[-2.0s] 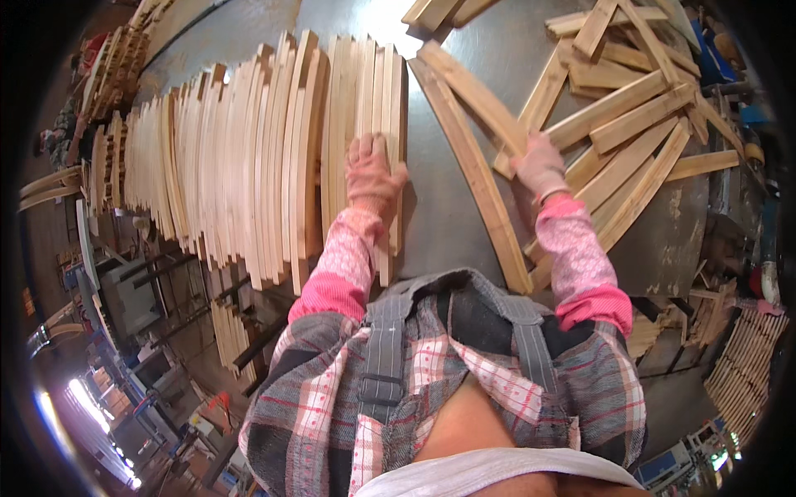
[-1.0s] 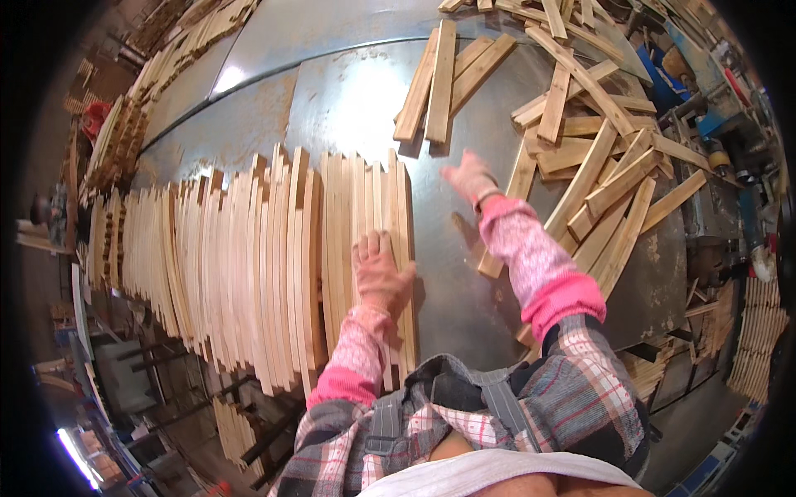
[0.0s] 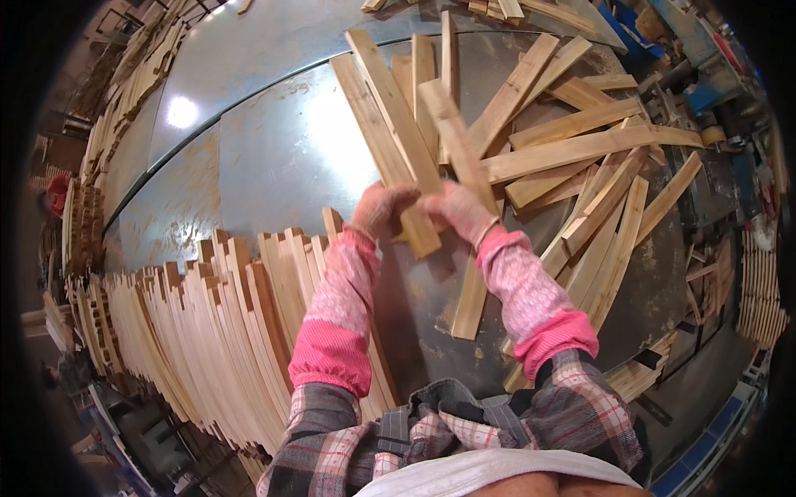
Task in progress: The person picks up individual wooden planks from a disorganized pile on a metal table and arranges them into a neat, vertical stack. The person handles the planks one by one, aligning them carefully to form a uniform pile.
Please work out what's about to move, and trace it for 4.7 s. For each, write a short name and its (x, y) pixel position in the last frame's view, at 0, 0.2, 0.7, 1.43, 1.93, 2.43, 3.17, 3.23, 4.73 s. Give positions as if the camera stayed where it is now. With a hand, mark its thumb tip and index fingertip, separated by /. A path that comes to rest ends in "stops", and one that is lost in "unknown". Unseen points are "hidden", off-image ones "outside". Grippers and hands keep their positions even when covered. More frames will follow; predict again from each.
wooden plank: (381, 149) (362, 253) (348, 325) (374, 381) (374, 381) hidden hidden hidden hidden
wooden plank: (396, 112) (365, 170) (425, 260) (402, 344) (399, 364) hidden hidden hidden hidden
wooden plank: (458, 143) (435, 218) (452, 240) (414, 337) (412, 358) hidden hidden hidden hidden
small bunch of curved planks: hidden hidden hidden (513, 288) (494, 251) (421, 359) (414, 364) (415, 371) (395, 399)
left hand: (413, 190)/(410, 188) (391, 262)/(395, 254) (414, 330)/(397, 322) (366, 370)/(348, 354) (332, 378)/(318, 363) (431, 437)/(418, 418) (438, 431)/(421, 418) (442, 433)/(425, 419) (430, 420)/(417, 405)
right hand: (422, 202)/(419, 193) (412, 272)/(406, 264) (469, 323)/(473, 312) (423, 376)/(431, 351) (498, 301)/(527, 264) (438, 369)/(450, 342) (430, 364)/(447, 357) (431, 364)/(444, 358) (419, 392)/(415, 384)

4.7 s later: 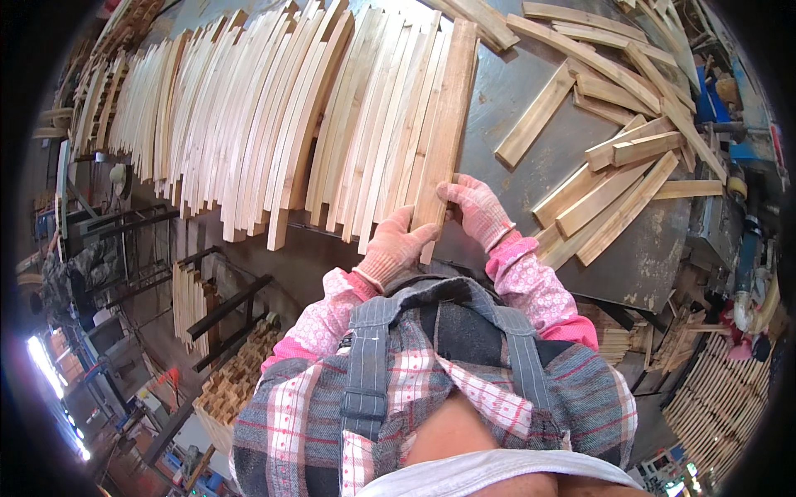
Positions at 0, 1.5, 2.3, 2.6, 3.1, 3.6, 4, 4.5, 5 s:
small bunch of curved planks: (445, 137) (415, 94) (234, 37) (215, 71) (167, 96) (171, 113) (169, 116) (181, 120) (181, 120)
pale wooden plank: hidden hidden hidden hidden hidden hidden hidden (511, 170) (604, 205)
left hand: (436, 227)/(422, 214) (407, 220)/(389, 187) (268, 135)/(258, 124) (185, 136)/(167, 137) (167, 140)/(165, 139) (162, 132)/(159, 135) (176, 143)/(176, 146) (160, 157)/(155, 146) (325, 206)/(330, 182)
right hand: (444, 183)/(438, 181) (400, 178)/(406, 186) (259, 105)/(270, 85) (245, 107)/(255, 101) (184, 117)/(194, 113) (184, 122)/(197, 117) (188, 139)/(203, 133) (248, 113)/(265, 107) (565, 211)/(593, 222)

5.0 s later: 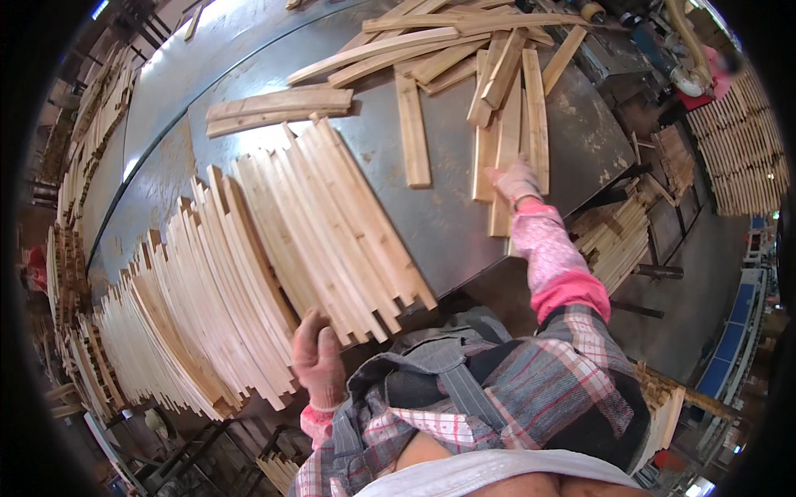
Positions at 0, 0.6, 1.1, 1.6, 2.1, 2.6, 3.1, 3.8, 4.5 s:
pale wooden plank: (507, 143) (524, 175) (371, 195) (374, 199) (374, 199) (374, 199) hidden hidden hidden
short wooden plank: (412, 124) (412, 124) (412, 124) (412, 135) (384, 203) (384, 203) hidden hidden hidden
short curved wooden plank: (504, 68) (504, 68) (504, 68) (504, 68) (521, 68) (534, 104) (569, 148) (631, 272) hidden
curved wooden plank: (537, 118) (537, 118) (537, 118) (537, 118) (537, 118) (537, 118) (537, 118) (537, 118) (552, 128)
left hand: (326, 331)/(314, 312) (405, 249)/(392, 220) (411, 236)/(382, 209) (407, 239)/(381, 215) (410, 243)/(383, 215) (410, 244)/(382, 217) (408, 235)/(384, 209) (397, 221)/(376, 202) (508, 255)/(490, 228)
right hand: (492, 175)/(519, 160) (521, 270)/(508, 258) (430, 274)/(426, 254) (418, 213)/(429, 179) (502, 124)/(524, 109) (544, 158)/(540, 147) (574, 196)/(555, 190) (596, 299)/(599, 300) (534, 178)/(538, 169)

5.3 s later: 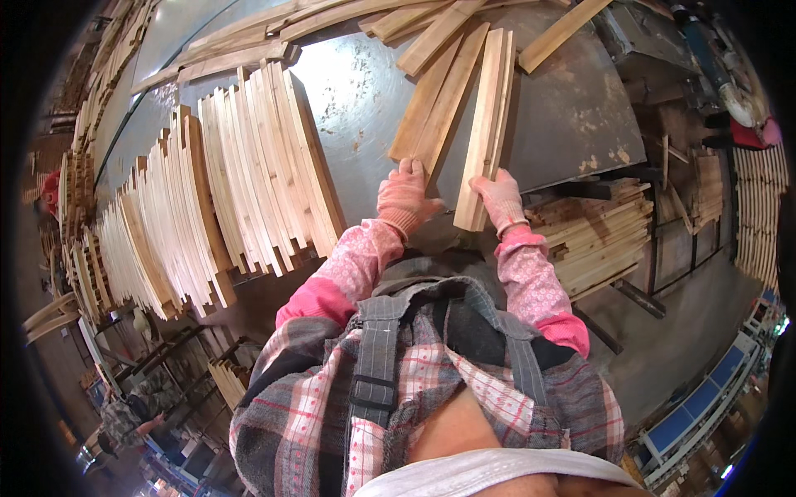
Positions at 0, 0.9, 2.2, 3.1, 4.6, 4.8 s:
curved wooden plank: (501, 118) (503, 132) (350, 134) (353, 114) hidden hidden
long wooden plank: (481, 130) (483, 138) (341, 141) (344, 123) hidden hidden
wooden plank: (449, 102) (493, 136) hidden hidden hidden hidden
brownish wooden plank: (422, 102) (447, 90) (311, 157) hidden hidden hidden
long wooden plank: hidden hidden (298, 103) (298, 103) (313, 94) (306, 118)
wooden plank: hidden hidden (321, 38) (347, 54) (346, 93) (330, 104)
left hand: (436, 196)/(421, 164) (440, 149)/(434, 128) (355, 216)/(347, 213) (377, 207)/(349, 180) (386, 183)/(383, 172) (396, 203)/(382, 183)
right hand: (471, 181)/(486, 178) (491, 184)/(489, 178) (368, 187)/(369, 175) (375, 96)/(390, 89) (397, 183)/(411, 171) (399, 191)/(405, 182)

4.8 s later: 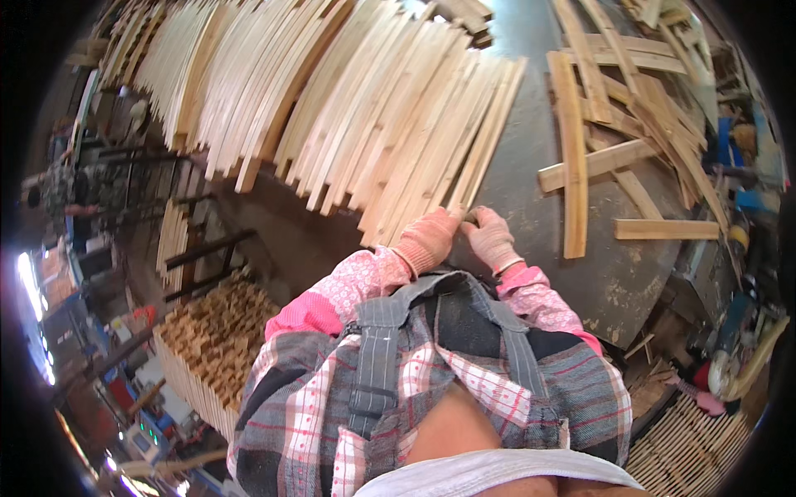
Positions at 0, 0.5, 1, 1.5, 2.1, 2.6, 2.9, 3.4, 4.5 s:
large bundle of curved planks: hidden (408, 138) (466, 143) (443, 146) (409, 145) (248, 339) (250, 408) (313, 451) (323, 477)
left hand: (454, 237)/(457, 211) (309, 169)/(287, 170) (363, 193)/(360, 190) (367, 135)/(371, 114) (347, 159)/(335, 116) (239, 419)/(193, 390) (284, 484)/(263, 469) outside/(356, 493) outside
right hand: (461, 226)/(470, 222) (470, 168)/(489, 178) (536, 169)/(547, 181) (537, 170)/(543, 153) (491, 140)/(483, 126) (271, 214)/(270, 160) (180, 330)/(191, 297) (238, 416)/(244, 415) (332, 470)/(322, 464)

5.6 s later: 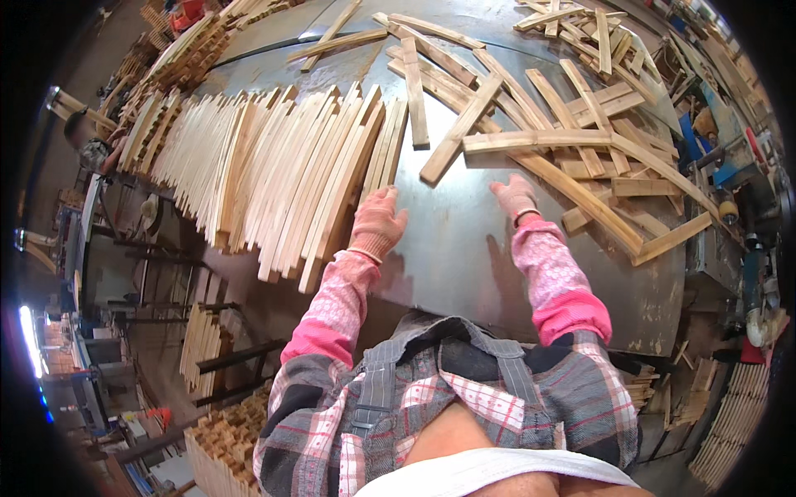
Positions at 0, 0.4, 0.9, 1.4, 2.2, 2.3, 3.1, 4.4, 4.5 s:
curved wooden plank: (537, 140) (505, 139) (514, 148) (485, 119) (493, 146) (495, 144) (477, 164) (419, 172) (412, 171)
wooden plank: (461, 127) (459, 122) (458, 99) (475, 101) (486, 148) (488, 146) (469, 165) (411, 164) (403, 167)
wooden plank: (414, 93) (414, 93) (410, 82) (412, 85) (412, 100) (410, 100) (418, 145) (402, 162) (394, 162)
left hand: (406, 212)/(394, 187) (439, 185)/(417, 159) (439, 149)/(417, 129) (463, 135)/(458, 139) (457, 138)/(416, 124) (456, 137)/(415, 123) (431, 185)/(422, 188) (420, 216)/(407, 185) (412, 217)/(402, 188)
right hand: (494, 186)/(513, 177) (475, 157)/(488, 141) (500, 179)/(515, 170) (472, 140)/(482, 138) (473, 172)/(484, 175) (476, 173)/(486, 177) (465, 208)/(469, 194) (402, 263)/(406, 259) (419, 206)/(425, 211)

